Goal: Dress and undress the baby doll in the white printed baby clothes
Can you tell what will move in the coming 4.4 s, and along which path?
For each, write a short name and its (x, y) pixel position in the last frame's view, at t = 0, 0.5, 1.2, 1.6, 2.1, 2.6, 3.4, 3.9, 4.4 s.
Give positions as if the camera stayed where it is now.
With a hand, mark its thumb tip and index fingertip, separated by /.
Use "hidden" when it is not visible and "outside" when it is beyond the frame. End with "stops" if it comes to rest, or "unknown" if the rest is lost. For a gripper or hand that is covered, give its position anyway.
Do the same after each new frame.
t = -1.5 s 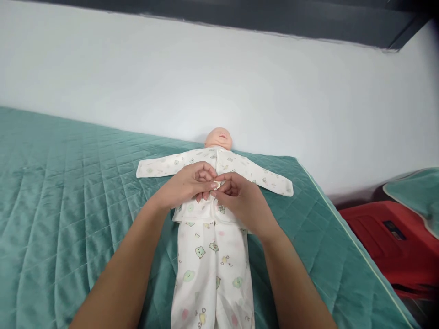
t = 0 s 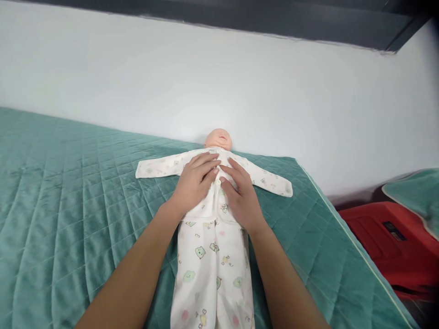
left hand: (217, 168)/(226, 162) (216, 169)/(223, 161) (219, 165)/(224, 162) (218, 164)/(224, 161) (219, 160)/(225, 153) (218, 158)/(222, 147) (215, 156)/(221, 148) stops
right hand: (223, 180)/(219, 167) (224, 179)/(222, 166) (224, 180)/(222, 171) (224, 180)/(222, 170) (224, 180)/(221, 171) (225, 173)/(223, 160) (225, 160)/(221, 154) stops

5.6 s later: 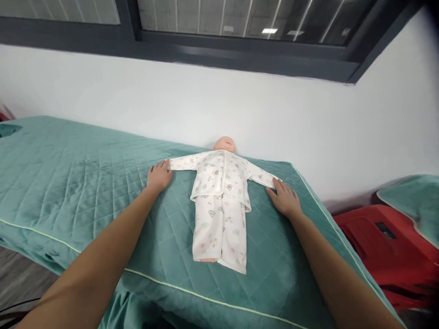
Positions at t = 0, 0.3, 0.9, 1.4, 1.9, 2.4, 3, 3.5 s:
left hand: (170, 169)/(170, 159) (164, 168)/(167, 159) (173, 182)/(176, 171) (195, 197)/(196, 196) (191, 204)/(194, 203) (197, 261)/(200, 250) (197, 256)/(201, 253) (197, 271)/(205, 258)
right hand: (268, 186)/(274, 178) (269, 186)/(276, 179) (265, 199)/(273, 188) (227, 201)/(219, 190) (228, 208)/(220, 200) (221, 261)/(218, 253) (221, 258)/(220, 263) (236, 279)/(229, 263)

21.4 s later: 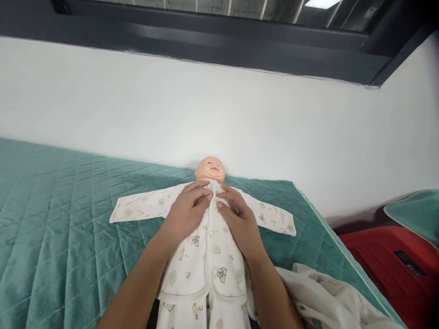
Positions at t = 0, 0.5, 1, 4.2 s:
left hand: (210, 195)/(216, 200) (216, 203)/(217, 206) (217, 200)/(205, 216) unknown
right hand: (218, 203)/(218, 197) (238, 192)/(228, 198) (231, 199)/(225, 203) unknown

